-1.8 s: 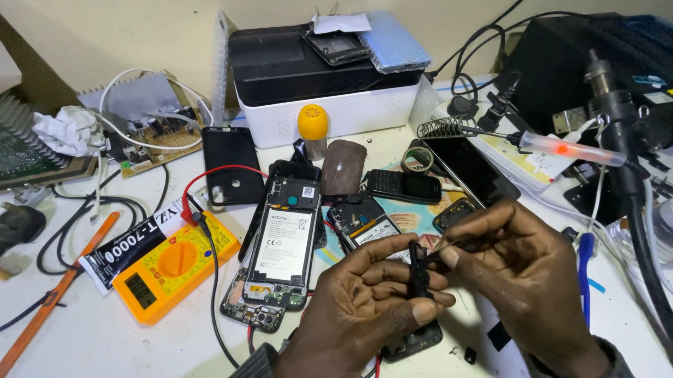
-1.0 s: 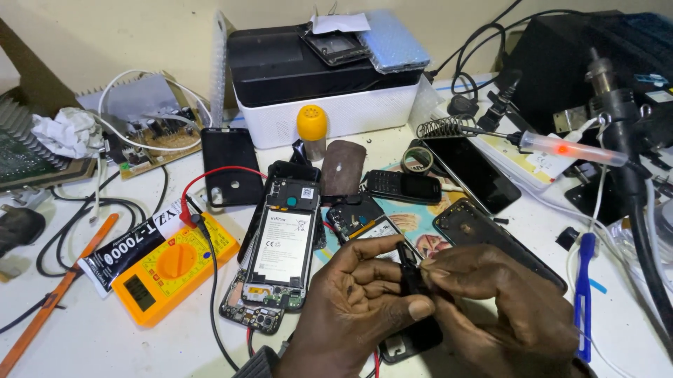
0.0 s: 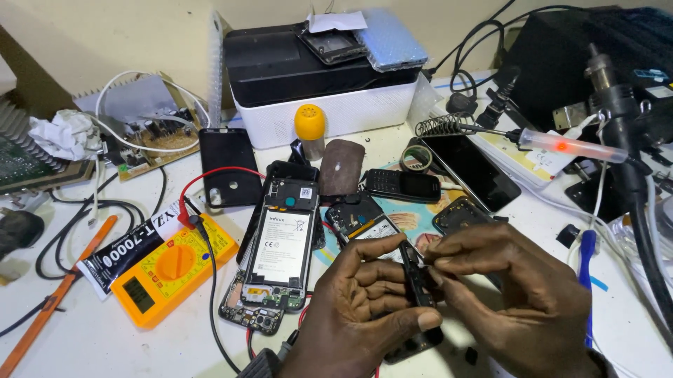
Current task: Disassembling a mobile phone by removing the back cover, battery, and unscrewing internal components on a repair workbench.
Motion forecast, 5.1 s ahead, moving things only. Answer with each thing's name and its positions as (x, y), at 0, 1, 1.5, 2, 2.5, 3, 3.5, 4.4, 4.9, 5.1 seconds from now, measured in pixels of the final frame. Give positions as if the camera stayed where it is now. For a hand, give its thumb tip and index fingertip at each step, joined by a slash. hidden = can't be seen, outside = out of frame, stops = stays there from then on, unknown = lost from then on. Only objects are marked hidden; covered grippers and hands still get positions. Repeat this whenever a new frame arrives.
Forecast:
black plastic phone speaker module: (416, 277) (404, 272) (405, 268) (403, 261) (404, 223) (399, 221) (400, 220) (401, 225) (409, 225) (411, 225)
small thin metal blade: (427, 265) hidden hidden hidden hidden hidden (410, 243) (420, 232) (419, 238) (419, 238)
left hand: (434, 316)/(403, 238) (399, 277)/(391, 250) (397, 267)/(389, 242) (390, 255)/(381, 245) (387, 230)/(391, 219) (387, 247)/(388, 211) (392, 247)/(388, 223) (391, 248)/(389, 226) (392, 249)/(396, 222) (395, 249)/(398, 224)
right hand: (433, 276)/(445, 264) (426, 333)/(416, 297) (426, 295)/(429, 274) (414, 274)/(417, 261) (417, 236)/(423, 224) (416, 245)/(412, 231) (420, 248)/(426, 237) (430, 238)/(434, 216) (427, 247)/(445, 239) (426, 249)/(445, 245)

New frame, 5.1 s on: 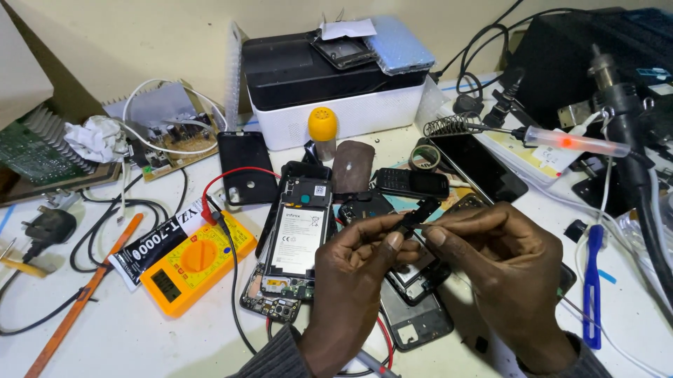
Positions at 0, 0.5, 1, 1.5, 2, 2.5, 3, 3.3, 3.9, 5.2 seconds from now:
black plastic phone speaker module: (416, 216) (417, 219) (419, 223) (419, 219) (421, 225) (427, 227) (431, 227) (426, 222) (421, 221) (420, 222)
small thin metal blade: (425, 228) (424, 231) (425, 236) (422, 238) (426, 240) (434, 240) (434, 239) (434, 238) (433, 237) hidden
left hand: (402, 239)/(404, 217) (403, 243)/(403, 225) (406, 248)/(406, 229) (404, 244)/(404, 227) (410, 252)/(411, 232) (415, 253)/(418, 234) (416, 252)/(421, 235) (411, 245)/(413, 229) (408, 244)/(407, 225) (405, 249)/(407, 230)
right hand: (431, 238)/(449, 234) (436, 237)/(451, 236) (435, 238)/(450, 237) (430, 247)/(450, 247) (436, 241)/(451, 243) (443, 240)/(458, 241) (447, 240)/(467, 241) (435, 248)/(456, 252) (441, 248)/(462, 252) (415, 263)/(435, 274)

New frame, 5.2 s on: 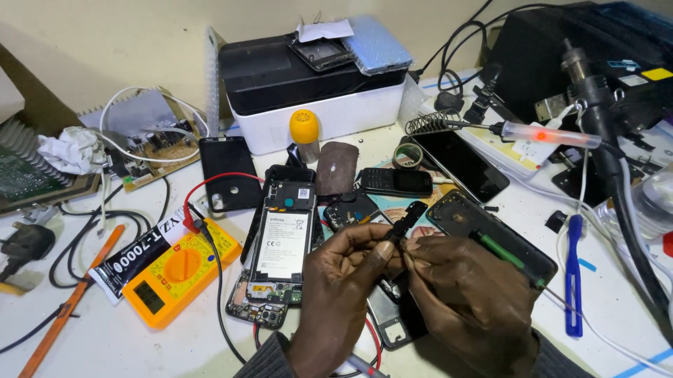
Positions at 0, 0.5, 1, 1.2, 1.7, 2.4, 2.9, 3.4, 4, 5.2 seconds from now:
black plastic phone speaker module: (405, 223) (406, 226) (407, 228) (407, 230) (403, 225) (407, 226) (404, 234) (403, 233) (404, 242) (407, 222)
small thin metal blade: hidden (410, 247) (415, 243) (416, 242) (421, 239) (440, 236) hidden hidden hidden hidden
left hand: (391, 250)/(392, 230) (391, 253)/(392, 234) (394, 255)/(395, 235) (392, 255)/(394, 237) (389, 247)/(388, 230) (390, 245)/(392, 226) (396, 246)/(400, 221) (402, 243)/(392, 215) (393, 249)/(397, 229) (387, 238)/(394, 208)
right hand: (399, 265)/(419, 274) (415, 251)/(428, 265) (415, 256)/(433, 274) (422, 256)/(437, 264) (429, 249)/(453, 257) (458, 240)/(476, 239) (424, 249)/(419, 238) (416, 244)/(420, 258) (409, 251)/(412, 260) (456, 223)/(443, 193)

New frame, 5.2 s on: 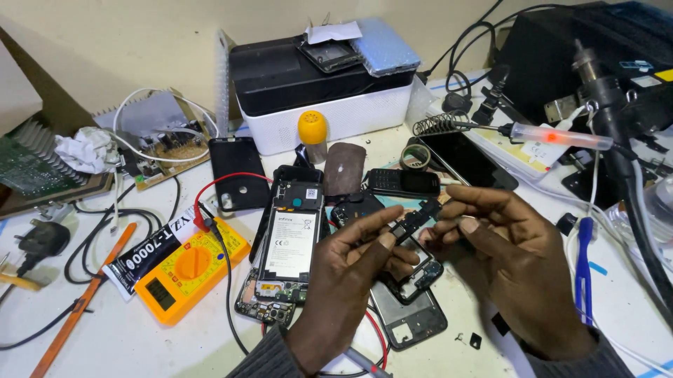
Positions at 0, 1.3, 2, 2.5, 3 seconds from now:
black plastic phone speaker module: (414, 222) (414, 222) (419, 226) (425, 233) (416, 224)
left hand: (394, 237)/(401, 208) (401, 244)/(403, 230) (407, 249)/(414, 241) (411, 255)/(416, 241) (406, 248)/(409, 235)
right hand: (463, 223)/(450, 193) (421, 246)/(428, 242) (424, 246)/(433, 246) (430, 246)/(436, 248) (423, 246)/(430, 246)

